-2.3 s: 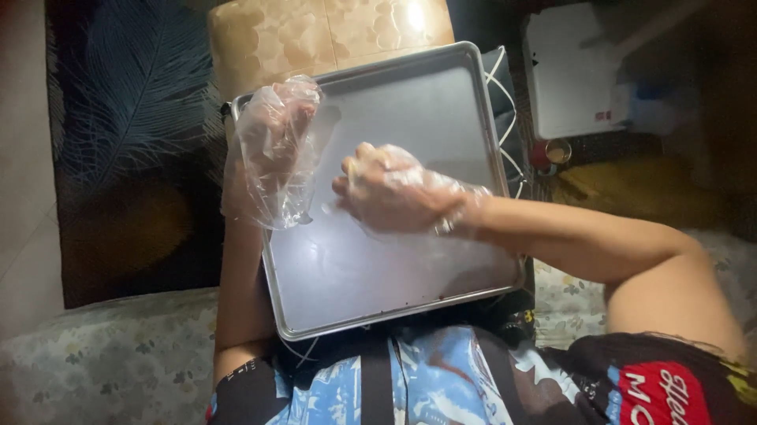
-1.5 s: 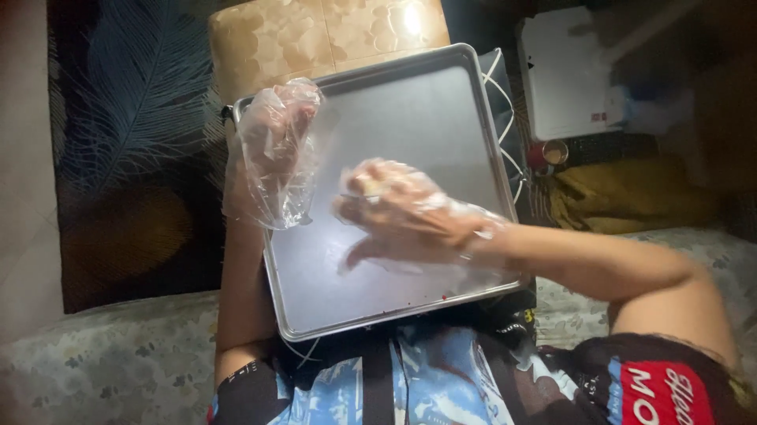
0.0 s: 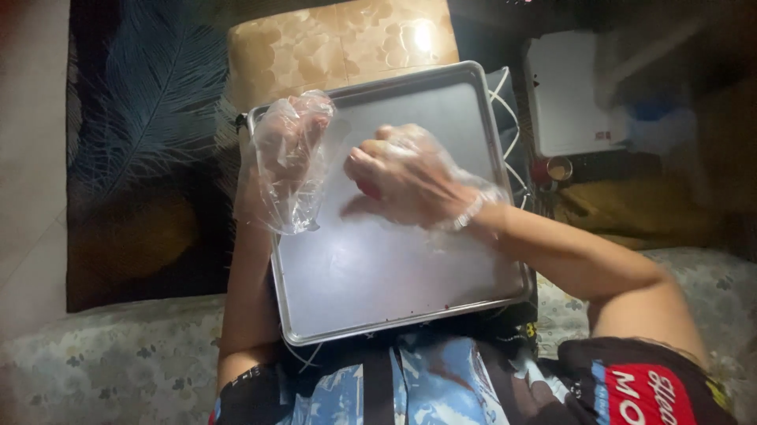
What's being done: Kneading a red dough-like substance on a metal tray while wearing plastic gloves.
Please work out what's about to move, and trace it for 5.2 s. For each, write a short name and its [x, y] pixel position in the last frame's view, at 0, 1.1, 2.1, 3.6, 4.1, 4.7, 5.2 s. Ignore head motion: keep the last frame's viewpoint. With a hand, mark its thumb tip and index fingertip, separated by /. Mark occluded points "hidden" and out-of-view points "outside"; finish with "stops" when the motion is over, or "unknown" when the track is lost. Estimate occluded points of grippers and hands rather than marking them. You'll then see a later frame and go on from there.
red dough: [370, 189] hidden hidden [403, 180] [400, 176] [398, 170] [402, 190]
left hand: [302, 204]/[288, 165] [322, 160]/[323, 100] [433, 206]/[410, 208] [427, 193]/[395, 171] [404, 173]/[393, 182] [403, 193]/[407, 148] [395, 200]/[380, 186]
right hand: [346, 209]/[363, 183] [355, 247]/[360, 204] [440, 182]/[428, 161] [428, 168]/[433, 176] [423, 170]/[426, 178] [439, 162]/[431, 169] [428, 176]/[427, 175]

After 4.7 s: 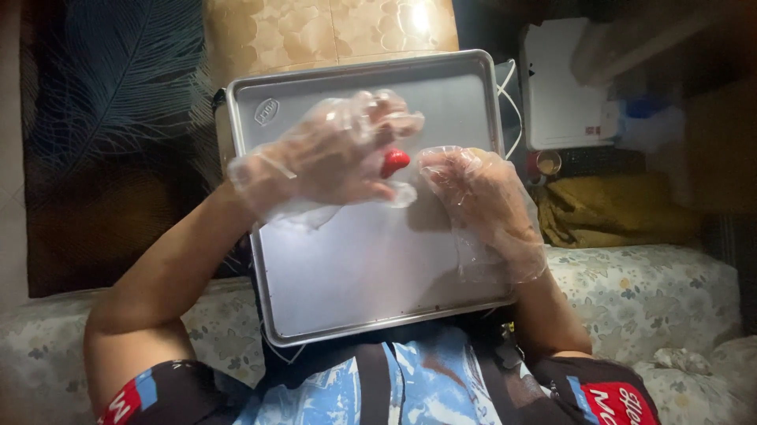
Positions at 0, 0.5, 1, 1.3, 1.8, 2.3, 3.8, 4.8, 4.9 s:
red dough: [394, 162] [397, 183] [359, 170] [375, 171] [403, 172] hidden [394, 180] [385, 189] [386, 204]
left hand: [399, 186]/[406, 138] [390, 193]/[374, 178] [308, 118]/[350, 123] [316, 109]/[330, 91] [307, 134]/[327, 106] [333, 142]/[330, 125] [332, 145]/[333, 120] [337, 147]/[338, 113] [338, 146]/[341, 111]
right hand: [439, 154]/[429, 161] [425, 169]/[424, 167] [349, 235]/[336, 174] [330, 196]/[324, 179] [398, 203]/[368, 192] [344, 190]/[355, 184] [389, 249]/[393, 224] [379, 233]/[391, 201] [361, 242]/[367, 188]

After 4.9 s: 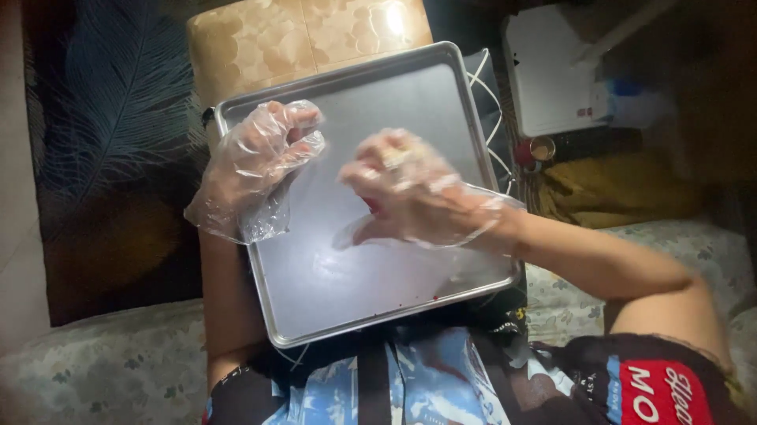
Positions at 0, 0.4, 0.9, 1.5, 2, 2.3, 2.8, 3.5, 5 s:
red dough: [373, 203] [365, 200] [352, 195] hidden hidden hidden hidden hidden hidden
left hand: [322, 152]/[322, 119] [314, 138]/[310, 126] [320, 153]/[317, 126] [320, 151]/[319, 122] [314, 148]/[316, 117] [319, 145]/[320, 118] [318, 151]/[316, 117] stops
right hand: [353, 242]/[353, 189] [314, 203]/[323, 204] [363, 249]/[347, 212] [311, 223]/[315, 192] [323, 240]/[305, 187] [312, 192]/[317, 190] [382, 249]/[355, 204] [326, 232]/[331, 195] [334, 242]/[334, 224]

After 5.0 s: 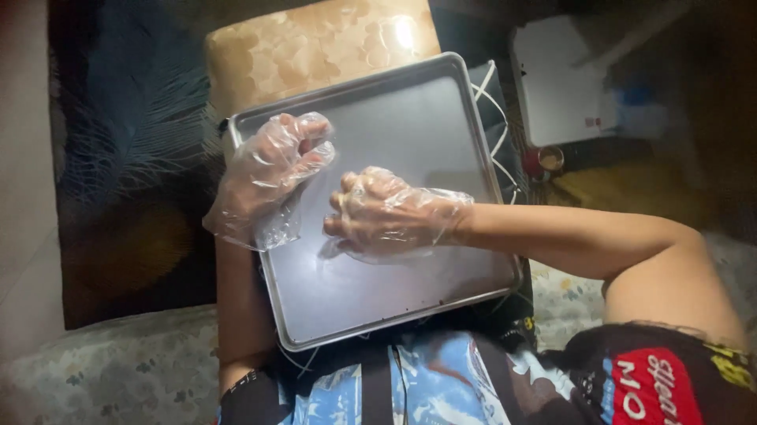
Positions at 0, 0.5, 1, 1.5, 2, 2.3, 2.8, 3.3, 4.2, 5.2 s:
red dough: hidden hidden hidden [376, 217] [385, 213] [390, 210] [397, 206] [375, 194] [371, 204] hidden
left hand: [328, 160]/[327, 129] [330, 156]/[328, 127] [329, 155]/[326, 127] [330, 155]/[322, 139] [332, 159]/[316, 146] [325, 150]/[310, 139] [325, 149]/[310, 138] [333, 150]/[320, 138] [342, 153]/[329, 141] [337, 153]/[324, 147]
right hand: [344, 248]/[344, 230] [373, 217]/[379, 213] [336, 218]/[350, 195] [377, 254]/[382, 224] [334, 236]/[361, 220] [360, 229]/[361, 211] [391, 236]/[376, 230] [357, 239]/[364, 195] [355, 226]/[363, 213] [350, 198]/[361, 200]

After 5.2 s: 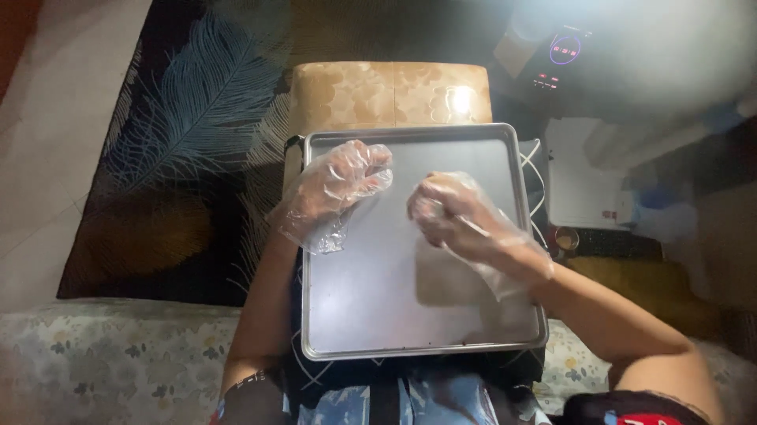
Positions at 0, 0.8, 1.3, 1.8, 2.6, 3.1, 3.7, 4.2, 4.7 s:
red dough: hidden hidden [421, 223] [463, 263] [458, 234] hidden hidden hidden hidden
left hand: [395, 183]/[384, 176] [404, 193]/[394, 180] [416, 202]/[403, 184] [455, 268]/[447, 259] [452, 249]/[434, 241] [451, 263]/[431, 234] [459, 233]/[426, 224] [449, 250]/[426, 227] [464, 258]/[441, 212]
right hand: [409, 222]/[416, 226] [424, 252]/[436, 248] [425, 264]/[423, 251] [490, 230]/[466, 193] [479, 207]/[475, 198] [479, 198]/[477, 207] [485, 194]/[475, 209] [484, 198]/[476, 212] [491, 198]/[487, 210]

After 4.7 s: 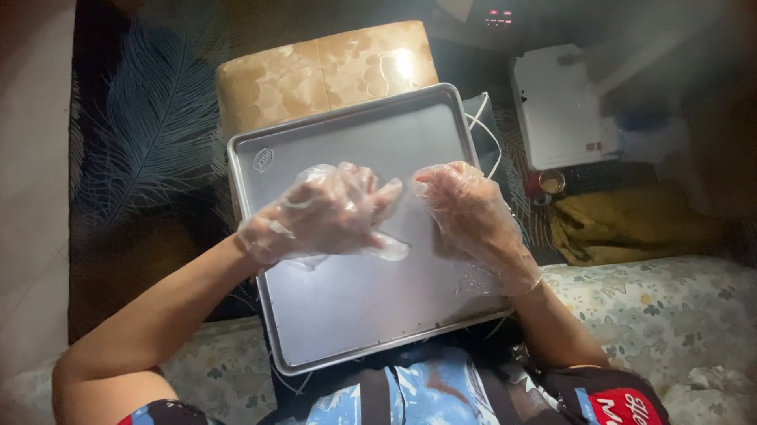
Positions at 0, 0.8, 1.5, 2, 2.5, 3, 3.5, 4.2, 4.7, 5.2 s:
left hand: [410, 251]/[381, 204] [400, 216]/[393, 195] [396, 219]/[389, 211] [385, 221]/[379, 203] [421, 238]/[392, 237] [415, 252]/[385, 232] [428, 245]/[391, 217] [418, 229]/[391, 235] [415, 245]/[394, 236] [411, 216]/[396, 215]
right hand: [424, 181]/[426, 193] [480, 176]/[486, 149] [436, 217]/[422, 202] [439, 205]/[423, 193] stops

